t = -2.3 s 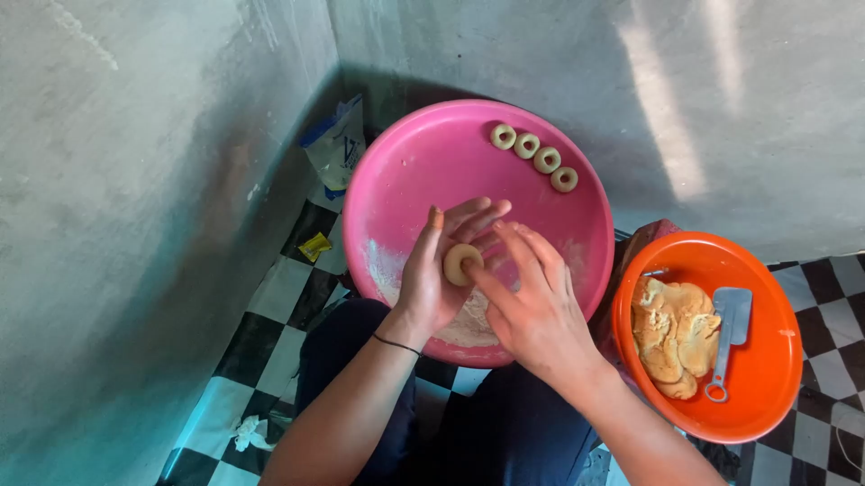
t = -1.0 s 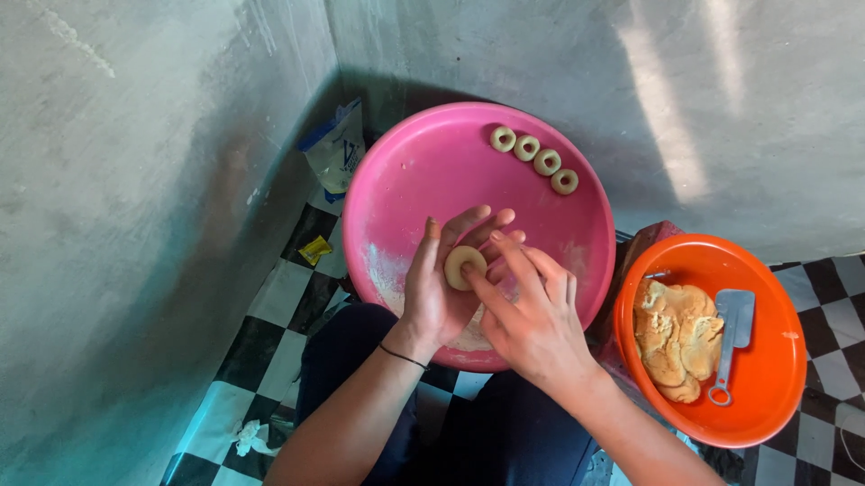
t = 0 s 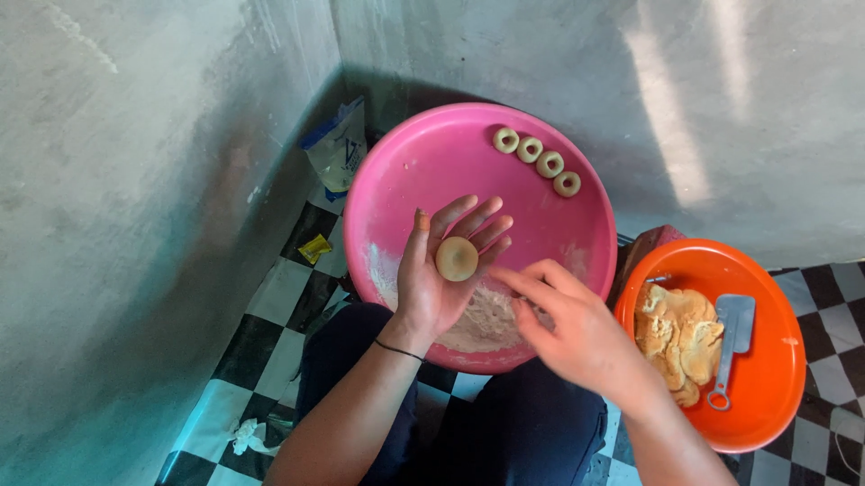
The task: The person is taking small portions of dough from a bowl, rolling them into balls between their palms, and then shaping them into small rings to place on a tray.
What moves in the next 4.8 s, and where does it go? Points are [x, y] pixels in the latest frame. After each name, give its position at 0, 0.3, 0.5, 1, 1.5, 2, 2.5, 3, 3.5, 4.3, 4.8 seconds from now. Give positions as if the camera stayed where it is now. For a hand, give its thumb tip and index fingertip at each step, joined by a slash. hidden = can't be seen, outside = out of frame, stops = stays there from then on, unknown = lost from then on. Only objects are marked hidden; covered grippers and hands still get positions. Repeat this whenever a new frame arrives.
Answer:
small pale dough ring: [457, 259] [465, 266] [467, 267] [472, 271] [483, 255] [505, 250] stops
left hand: [420, 208]/[468, 194] [431, 212]/[482, 203] [437, 213]/[487, 207] [446, 215]/[495, 200] [440, 208]/[482, 200] [508, 250]/[505, 238] [512, 255]/[504, 243] [511, 259]/[499, 243] [512, 258]/[495, 250] [499, 233]/[502, 249] [504, 232]/[509, 251]
right hand: [516, 310]/[493, 277] [497, 300]/[472, 276] [501, 296]/[476, 268] [504, 273]/[499, 241] [483, 266]/[486, 244] [503, 258]/[500, 250] [505, 263]/[502, 255] [502, 260]/[506, 251] [504, 264]/[507, 246] [506, 258]/[501, 228] [506, 254]/[508, 226]

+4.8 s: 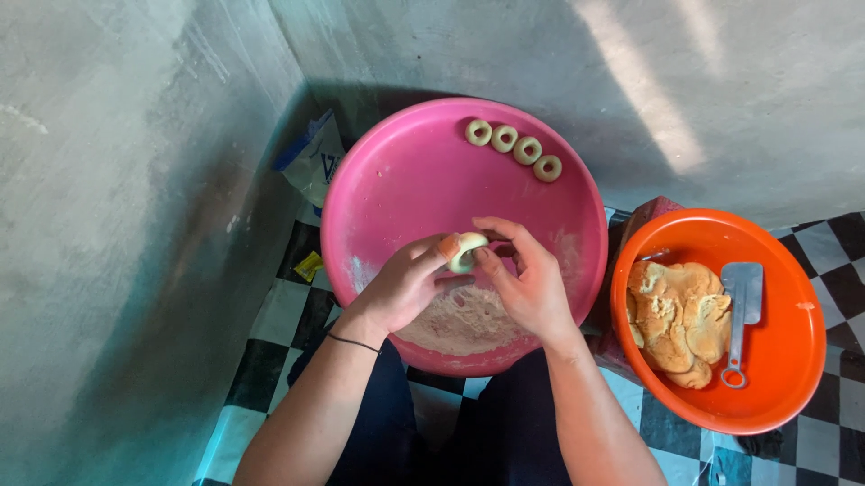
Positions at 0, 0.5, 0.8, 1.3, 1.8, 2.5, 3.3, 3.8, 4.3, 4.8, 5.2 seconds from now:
left hand: [461, 234]/[473, 252] [451, 232]/[473, 244] [451, 228]/[475, 246] [448, 225]/[468, 246] [447, 221]/[465, 242] [448, 225]/[469, 242] [443, 215]/[462, 243] [445, 224]/[473, 250] [444, 225]/[463, 249] [449, 232]/[474, 257] [456, 245]/[485, 263]
right hand: [475, 254]/[473, 224] [477, 254]/[475, 224] [478, 253]/[475, 226] [480, 258]/[473, 235] [479, 255]/[473, 230] [475, 256]/[472, 230] [478, 258]/[473, 231] [477, 256]/[472, 230] [472, 272]/[465, 240] [485, 253]/[480, 219] [477, 263]/[463, 238]

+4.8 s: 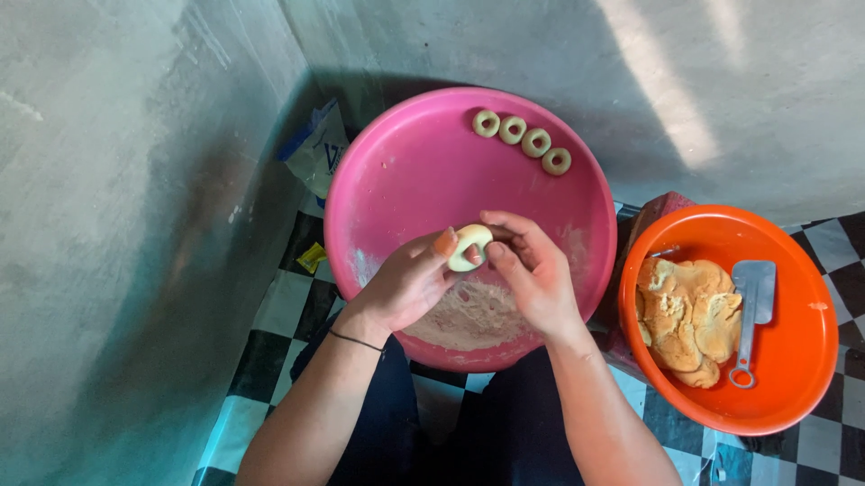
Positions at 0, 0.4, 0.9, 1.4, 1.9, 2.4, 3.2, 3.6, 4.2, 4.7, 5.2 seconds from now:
left hand: [454, 229]/[480, 255] [462, 243]/[491, 261] [453, 234]/[478, 258] [453, 226]/[474, 251] [454, 233]/[474, 253] [458, 233]/[485, 251] [436, 197]/[492, 192] [436, 197]/[488, 219] [445, 208]/[498, 211] [457, 206]/[489, 244] [465, 203]/[491, 249]
right hand: [490, 250]/[486, 215] [483, 260]/[468, 234] [491, 253]/[484, 219] [487, 261]/[481, 233] [480, 266]/[476, 231] [495, 252]/[488, 223] [473, 246]/[463, 227] [471, 253]/[463, 238] [467, 259]/[462, 246] [481, 257]/[480, 249] [484, 251]/[488, 249]

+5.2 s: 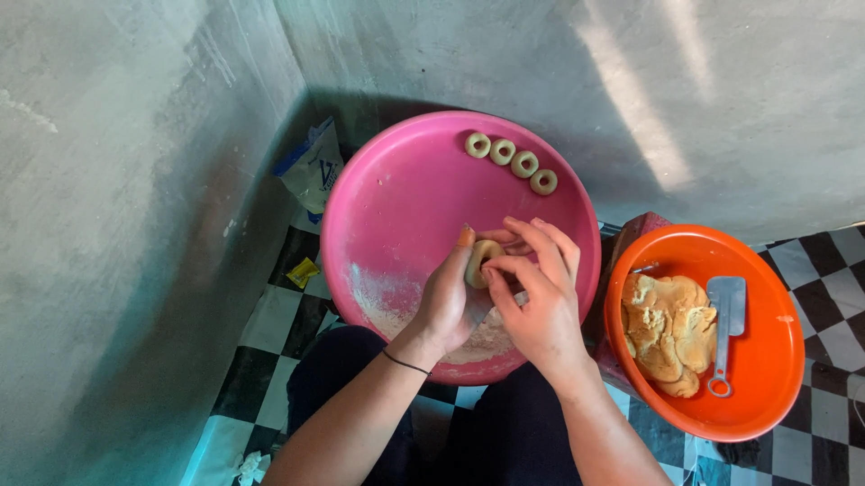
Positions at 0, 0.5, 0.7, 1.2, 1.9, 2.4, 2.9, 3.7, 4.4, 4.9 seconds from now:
small pale dough ring: [484, 263] [481, 263] [482, 264] [486, 266] [485, 267] [441, 238] [455, 251] [475, 236] [478, 243] [453, 240]
left hand: [466, 221]/[491, 264] [462, 228]/[510, 233] [460, 226]/[504, 246] [468, 231]/[509, 240] [469, 223]/[494, 260] [418, 200]/[450, 206] [436, 206]/[460, 229] [464, 226]/[466, 192] [471, 231]/[480, 202] [428, 212]/[458, 202]
right hand: [483, 265]/[487, 264] [501, 258]/[504, 257] [483, 265]/[484, 266] [509, 263]/[509, 264] [481, 273]/[488, 273] [489, 236]/[495, 245] [454, 247]/[460, 227] [487, 231]/[485, 219] [489, 233]/[481, 224] [465, 241]/[463, 227]

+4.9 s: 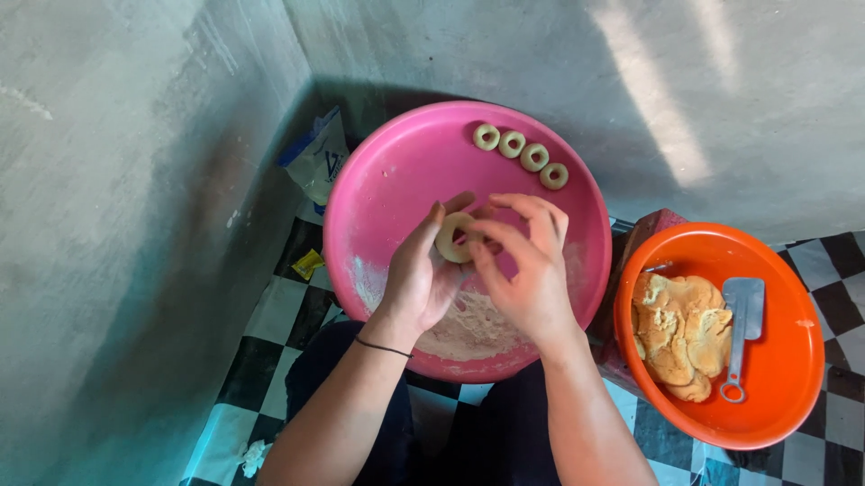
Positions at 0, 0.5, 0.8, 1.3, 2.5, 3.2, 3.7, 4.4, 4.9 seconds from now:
small pale dough ring: [458, 238] [457, 238] [461, 236] [464, 241] [437, 244] [448, 233] [455, 227] stops
left hand: [433, 207]/[464, 197] [435, 208]/[467, 192] [441, 214]/[468, 193] [451, 219]/[466, 219] [407, 195]/[459, 186] [427, 184]/[474, 191] [443, 182]/[481, 188] [450, 185]/[483, 183] [436, 188]/[471, 180]
right hand: [470, 239]/[468, 224] [475, 237]/[475, 234] [459, 247]/[462, 242] [472, 240]/[481, 221] [445, 265]/[444, 229] [440, 251]/[450, 231] [441, 247]/[455, 230] [464, 249]/[460, 229] [487, 257]/[458, 215]

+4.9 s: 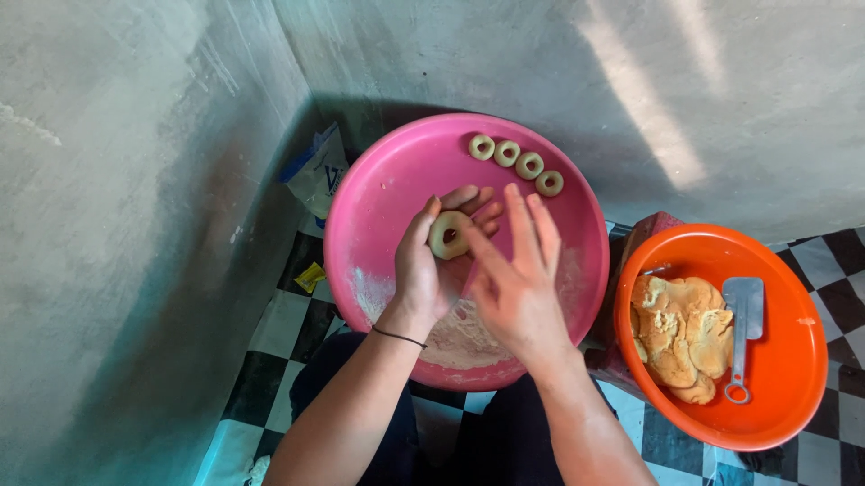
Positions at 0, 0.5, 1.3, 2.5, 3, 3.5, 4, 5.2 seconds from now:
small pale dough ring: [450, 235] [456, 235] [465, 243] [468, 242] [466, 242] [467, 243] [495, 245] [480, 268]
left hand: [435, 198]/[470, 189] [441, 202]/[474, 189] [464, 221]/[486, 199] [463, 215]/[487, 220] [459, 215]/[480, 222] [459, 214]/[483, 220] [481, 216]/[506, 223] [480, 213]/[518, 229]
right hand: [488, 264]/[457, 224] [482, 267]/[455, 226] [488, 267]/[467, 246] [458, 266]/[467, 243] [463, 263]/[464, 241] [483, 275]/[470, 246] [511, 249]/[497, 258] [486, 253]/[487, 245]

